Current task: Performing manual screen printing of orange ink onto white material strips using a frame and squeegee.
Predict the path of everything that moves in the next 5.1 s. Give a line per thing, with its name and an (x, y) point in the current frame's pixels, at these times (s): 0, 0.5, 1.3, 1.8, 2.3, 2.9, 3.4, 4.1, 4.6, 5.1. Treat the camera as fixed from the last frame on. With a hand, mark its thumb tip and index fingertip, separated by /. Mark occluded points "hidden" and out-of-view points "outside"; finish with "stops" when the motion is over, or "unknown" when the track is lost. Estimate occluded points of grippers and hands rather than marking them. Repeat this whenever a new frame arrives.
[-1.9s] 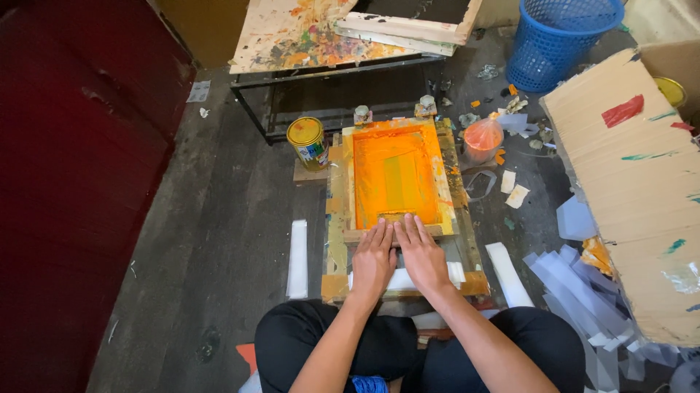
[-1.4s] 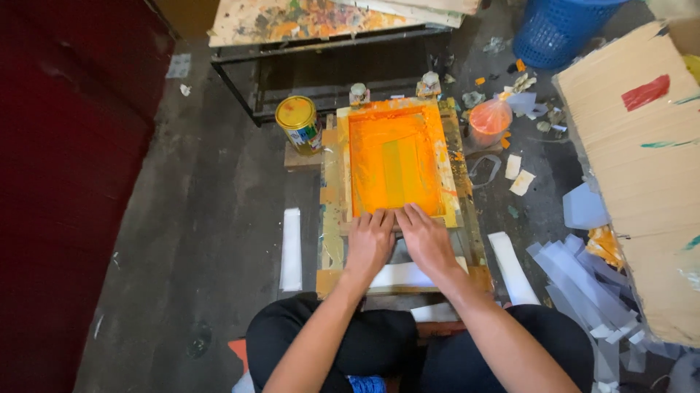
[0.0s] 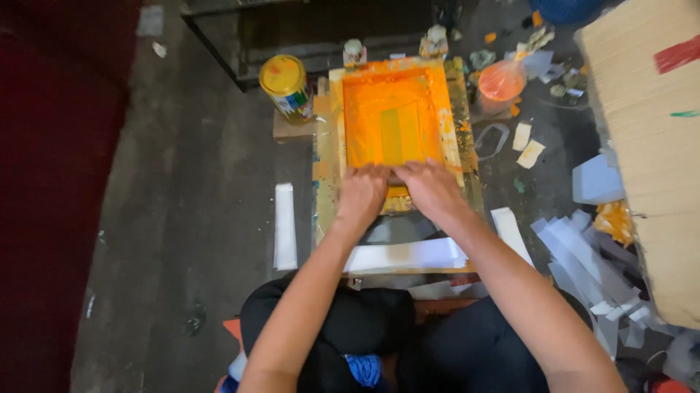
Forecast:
wooden squeegee: (394, 177) (396, 206) (394, 205) (394, 205) (393, 200) (388, 128) (385, 136) (393, 202) stops
left hand: (378, 176)/(385, 177) (383, 208)/(389, 198) (386, 227)/(388, 199) (385, 226)/(387, 198) (385, 217)/(388, 193) (377, 127)/(379, 129) (375, 131)/(379, 131) (376, 205)/(383, 205) (387, 227)/(386, 200) (387, 228)/(386, 200)
right hand: (408, 177)/(393, 172) (414, 209)/(395, 195) (414, 224)/(397, 202) (411, 224)/(398, 201) (409, 220)/(396, 193) (404, 140)/(387, 123) (403, 140)/(385, 126) (415, 209)/(391, 193) (411, 229)/(394, 204) (412, 223)/(395, 201)

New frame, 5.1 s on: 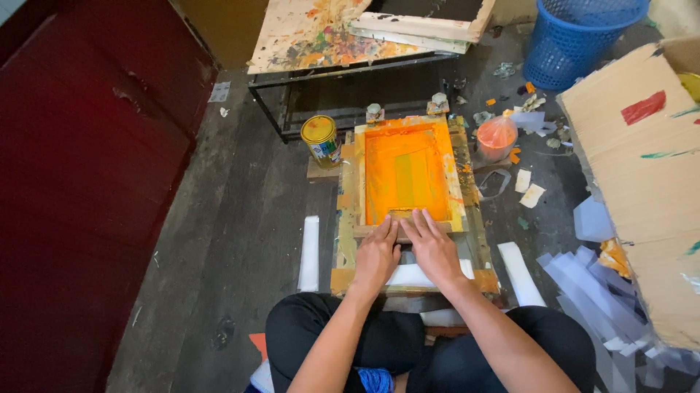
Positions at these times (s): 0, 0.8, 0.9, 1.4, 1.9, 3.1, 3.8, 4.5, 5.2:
wooden squeegee: (400, 226) (400, 225) (401, 222) (399, 165) (401, 173) (402, 224) (403, 225) (402, 223) (405, 193)
left hand: (397, 247)/(395, 222) (396, 235)/(397, 216) (398, 233)/(398, 211) (390, 169)/(393, 156) (392, 174)/(395, 168) (408, 248)/(399, 220) (409, 248)/(399, 218) (407, 248)/(399, 218) (394, 193)/(402, 182)
right hand: (417, 241)/(402, 222) (417, 232)/(401, 219) (419, 229)/(401, 218) (413, 169)/(399, 156) (414, 179)/(400, 168) (419, 248)/(403, 224) (417, 244)/(403, 223) (418, 241)/(401, 221) (421, 200)/(404, 186)

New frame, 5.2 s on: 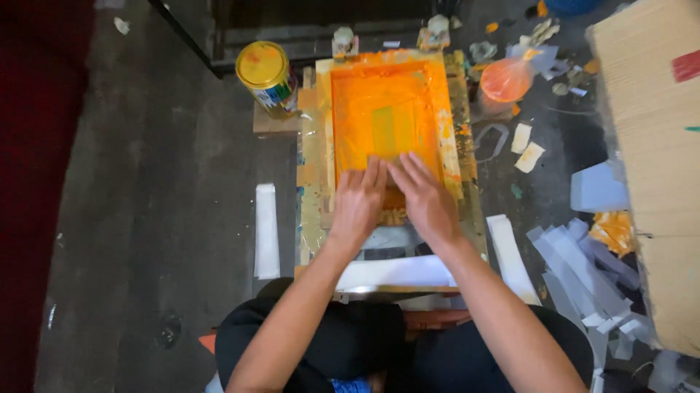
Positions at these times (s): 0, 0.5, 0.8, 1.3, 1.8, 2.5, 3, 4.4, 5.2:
wooden squeegee: (389, 176) (380, 122) (379, 162) (386, 216) (384, 220) (384, 221) (384, 221) (381, 123) (387, 212)
left hand: (373, 176)/(385, 162) (366, 123)/(374, 113) (366, 163)/(375, 156) (372, 218)/(379, 216) (379, 246)/(379, 218) (382, 246)/(379, 215) (382, 246)/(379, 216) (367, 126)/(374, 112) (373, 219)/(377, 217)
right hand: (410, 185)/(388, 166) (398, 132)/(379, 115) (404, 170)/(377, 156) (412, 225)/(386, 207) (413, 252)/(386, 225) (409, 248)/(386, 224) (404, 247)/(386, 223) (402, 129)/(383, 113) (407, 220)/(390, 206)

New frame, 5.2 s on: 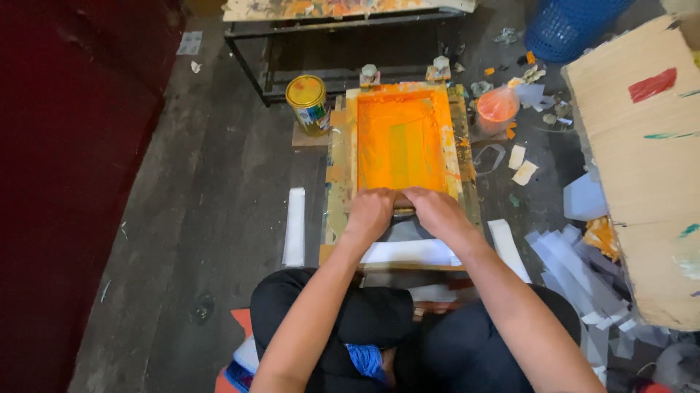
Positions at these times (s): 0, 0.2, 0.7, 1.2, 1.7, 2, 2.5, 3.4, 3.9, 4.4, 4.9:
wooden squeegee: (400, 199) (399, 202) (399, 203) (399, 203) (399, 202) (400, 198) (398, 138) (401, 193) (398, 202) stops
left hand: (389, 206)/(392, 203) (395, 219)/(395, 195) (398, 225)/(394, 197) (397, 226)/(394, 198) (395, 224)/(394, 197) (393, 202)/(398, 187) (388, 139)/(393, 130) (387, 193)/(391, 194) (393, 223)/(395, 198) stops
right hand: (417, 203)/(403, 193) (413, 215)/(402, 196) (412, 223)/(404, 200) (412, 223)/(404, 200) (411, 221)/(403, 200) (411, 202)/(401, 184) (411, 142)/(398, 127) (414, 195)/(400, 188) (414, 221)/(400, 199) stops

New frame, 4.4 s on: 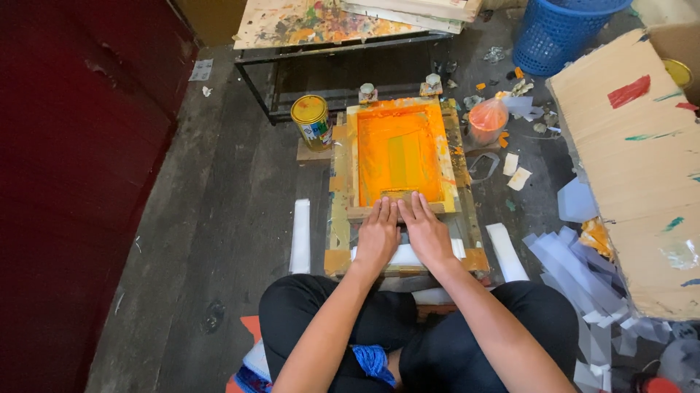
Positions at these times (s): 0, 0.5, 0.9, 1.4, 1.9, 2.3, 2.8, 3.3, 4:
wooden squeegee: (398, 206) (399, 206) (398, 205) (397, 193) (392, 144) (393, 151) (398, 194) (398, 207) (398, 207)
left hand: (397, 228)/(394, 203) (397, 227)/(394, 203) (396, 226)/(395, 203) (390, 201)/(393, 184) (383, 149)/(387, 136) (383, 157)/(388, 146) (382, 198)/(383, 202) (394, 225)/(390, 202) (396, 231)/(391, 203)
right hand: (415, 224)/(399, 203) (416, 223)/(400, 203) (417, 224)/(399, 202) (415, 196)/(400, 182) (405, 148)/(396, 137) (409, 156)/(398, 146) (417, 194)/(404, 189) (410, 218)/(401, 203) (410, 224)/(405, 202)

